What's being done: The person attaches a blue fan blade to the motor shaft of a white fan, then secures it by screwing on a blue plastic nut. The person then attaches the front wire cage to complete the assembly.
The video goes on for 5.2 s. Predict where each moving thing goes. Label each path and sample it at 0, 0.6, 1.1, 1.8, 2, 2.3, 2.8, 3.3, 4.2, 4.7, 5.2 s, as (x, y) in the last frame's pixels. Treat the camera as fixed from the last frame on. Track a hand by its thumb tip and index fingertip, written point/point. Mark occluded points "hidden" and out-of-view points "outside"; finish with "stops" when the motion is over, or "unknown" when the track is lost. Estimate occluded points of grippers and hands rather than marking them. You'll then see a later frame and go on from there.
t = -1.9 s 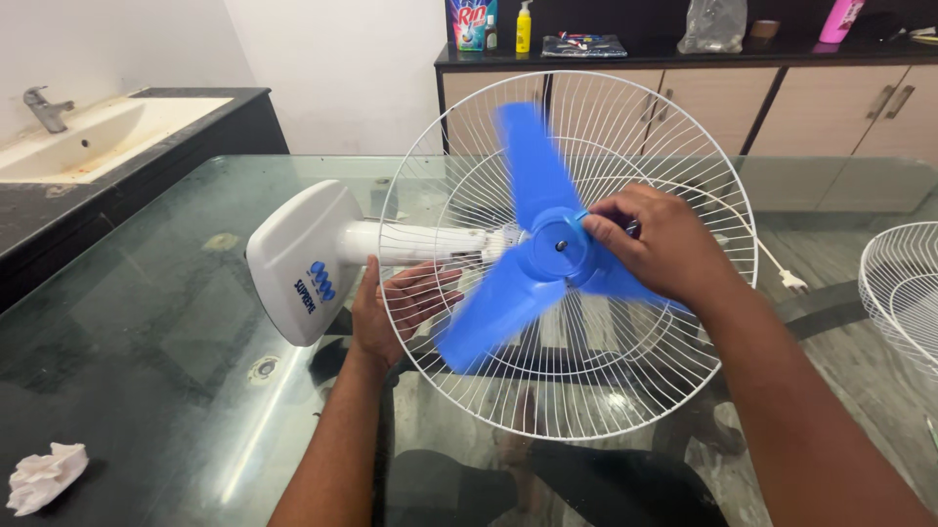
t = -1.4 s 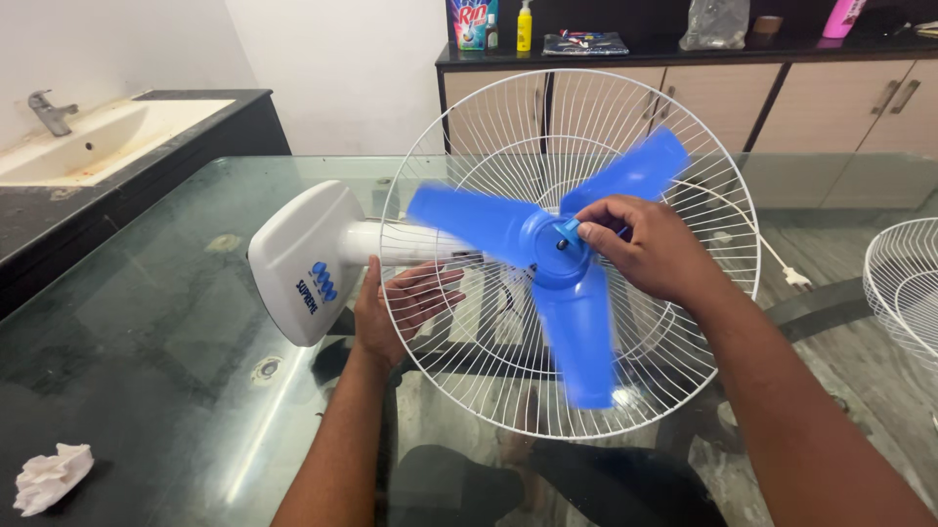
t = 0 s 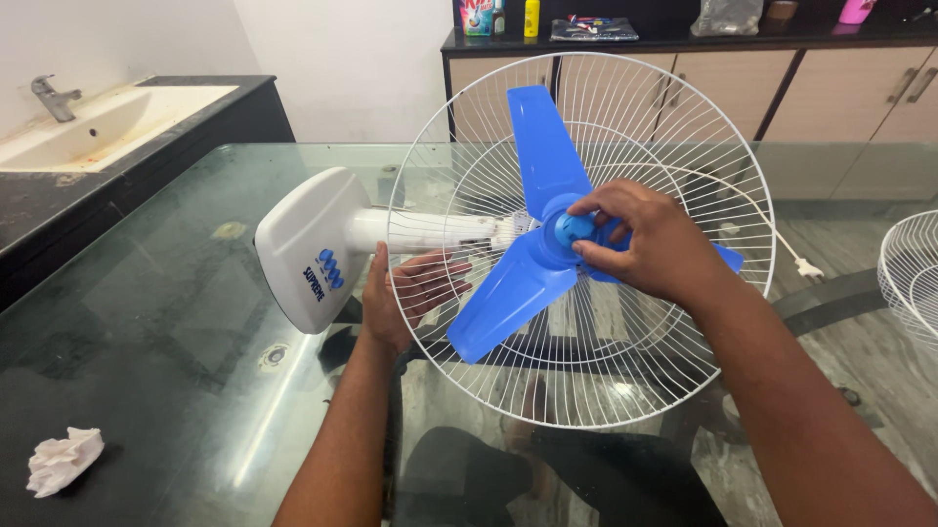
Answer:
blue three-wing fan blade: (564, 234) (564, 234) (568, 228) (561, 229) (562, 230) (572, 234) (566, 231) (574, 238) (582, 244) stops
left hand: (377, 244)/(450, 253) (364, 236)/(365, 228) (560, 272)/(554, 208) (570, 294)/(539, 214) (569, 298)/(544, 215) (565, 300)/(548, 221) (565, 300)/(542, 215) (567, 309)/(552, 232) (561, 311)/(556, 230) (558, 307)/(556, 232) (556, 303)/(548, 232)
right hand: (581, 254)/(574, 218) (566, 254)/(558, 208) (581, 252)/(571, 181) (551, 265)/(575, 183) (550, 257)/(581, 191) (567, 251)/(596, 205) (573, 278)/(602, 229) (571, 285)/(605, 232) (567, 292)/(604, 237) (561, 295)/(605, 240) (560, 296)/(607, 242)

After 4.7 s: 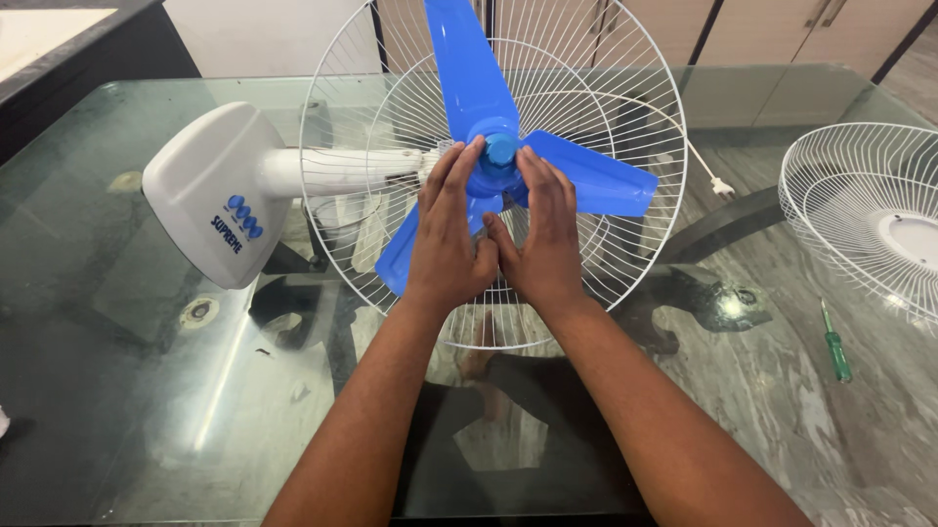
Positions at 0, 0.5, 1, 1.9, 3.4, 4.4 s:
left hand: (481, 228)/(472, 147) (479, 224)/(464, 148) (474, 214)/(450, 147) (485, 206)/(446, 153) (506, 220)/(454, 138) (495, 214)/(447, 143)

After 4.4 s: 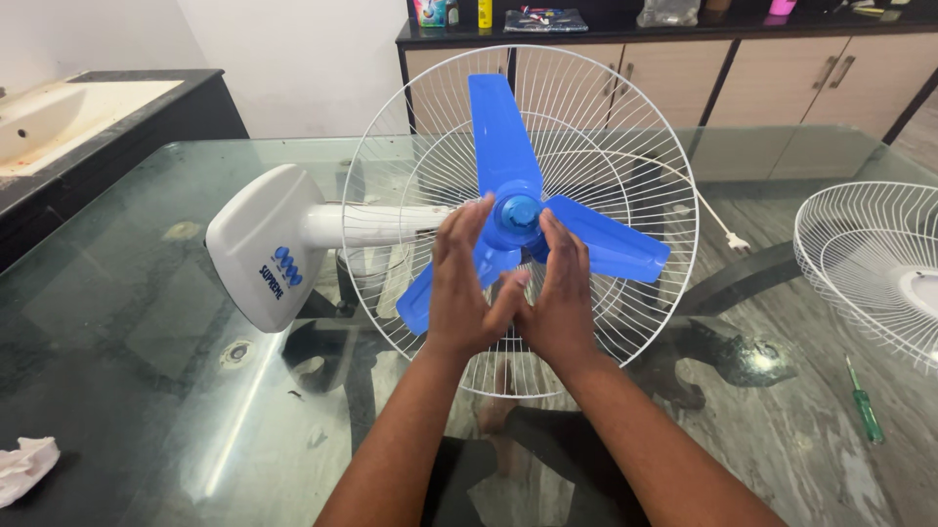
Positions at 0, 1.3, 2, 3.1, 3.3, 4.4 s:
blue plastic nut: (519, 212) (524, 212) (520, 208) (524, 210) (520, 212) (538, 207)
left hand: (518, 273)/(475, 209) (509, 263)/(471, 207) (539, 281)/(496, 209) (538, 281)/(498, 210) (515, 270)/(481, 215) (503, 219)/(465, 164)

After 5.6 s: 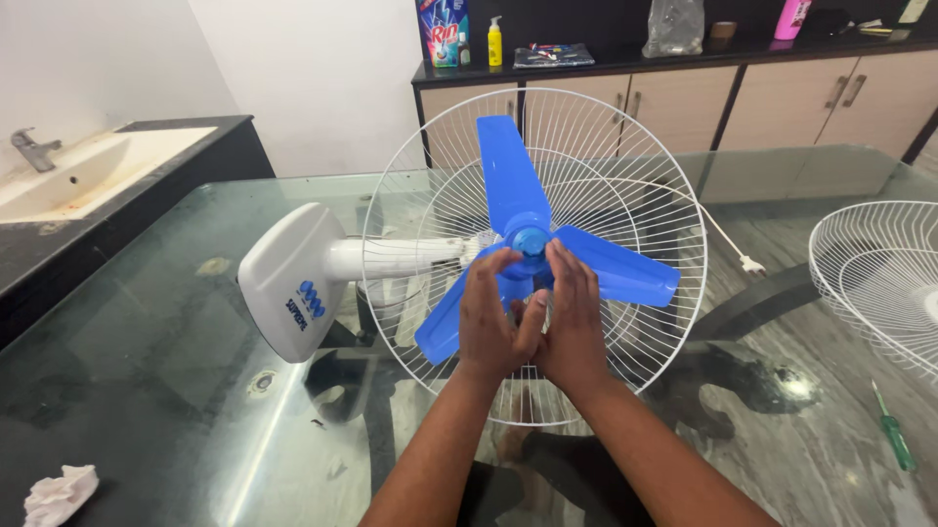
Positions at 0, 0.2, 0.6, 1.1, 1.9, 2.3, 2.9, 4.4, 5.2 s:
left hand: (543, 292)/(505, 244) (549, 298)/(506, 238) (542, 298)/(497, 238) (550, 299)/(501, 239) (532, 283)/(492, 234) (521, 279)/(484, 237) (501, 275)/(466, 239) (507, 275)/(472, 234) (534, 292)/(490, 231)

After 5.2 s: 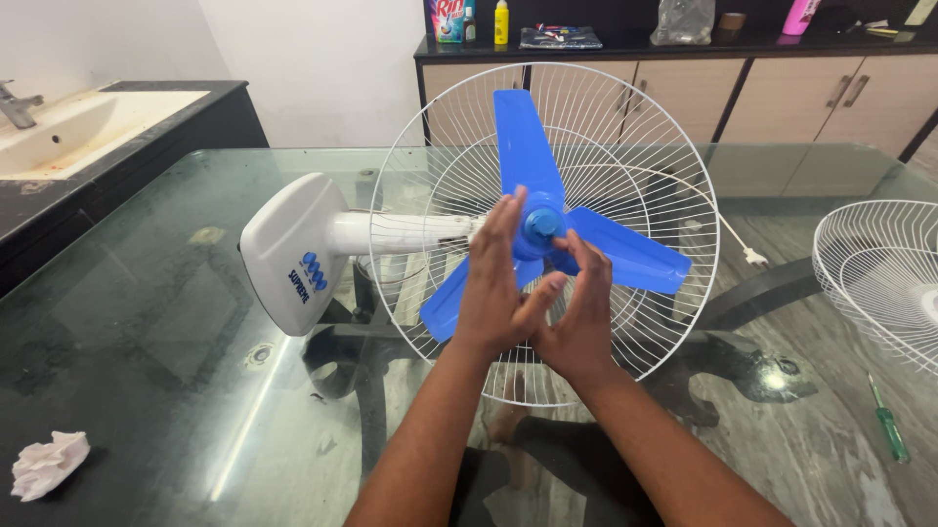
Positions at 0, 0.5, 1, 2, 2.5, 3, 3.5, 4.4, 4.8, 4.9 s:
left hand: (546, 272)/(505, 207) (547, 267)/(510, 208) (547, 265)/(514, 206) (538, 267)/(499, 209) (546, 283)/(509, 217) (545, 282)/(508, 217) (544, 285)/(508, 214) (515, 262)/(478, 213) stops
right hand: (525, 293)/(576, 232) (532, 291)/(584, 228) (548, 273)/(583, 226) (565, 240)/(569, 243) (532, 233)/(560, 222) (550, 216)/(564, 207) (542, 242)/(546, 221) (537, 246)/(535, 221) (542, 245)/(546, 216) (549, 246)/(537, 218)

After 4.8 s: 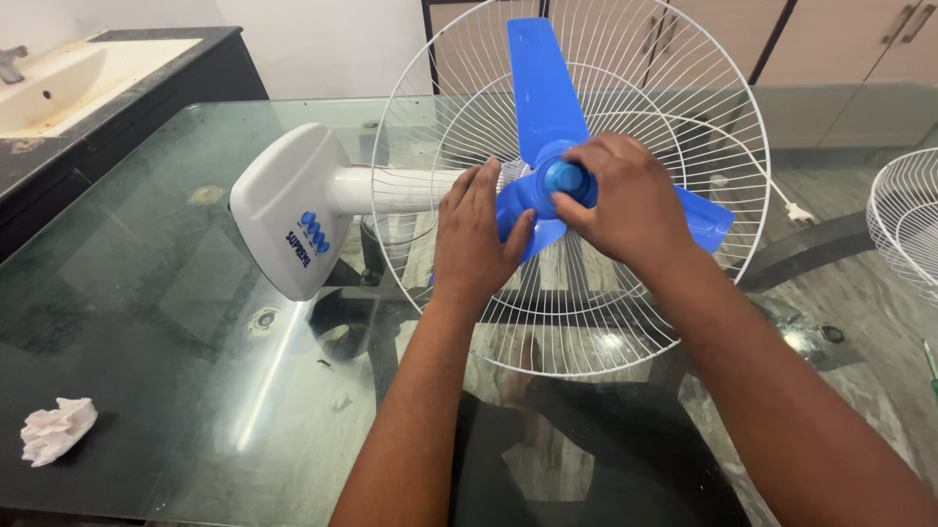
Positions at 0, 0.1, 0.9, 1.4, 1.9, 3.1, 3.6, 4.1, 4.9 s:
left hand: (530, 217)/(492, 162) (530, 216)/(493, 163) (567, 250)/(518, 169) stops
right hand: (562, 198)/(567, 164) (571, 199)/(558, 166) (570, 193)/(556, 170) (558, 178)/(579, 160) (558, 196)/(558, 155) (549, 208)/(547, 180) (555, 192)/(570, 157) (556, 195)/(556, 166) (541, 195)/(566, 137)

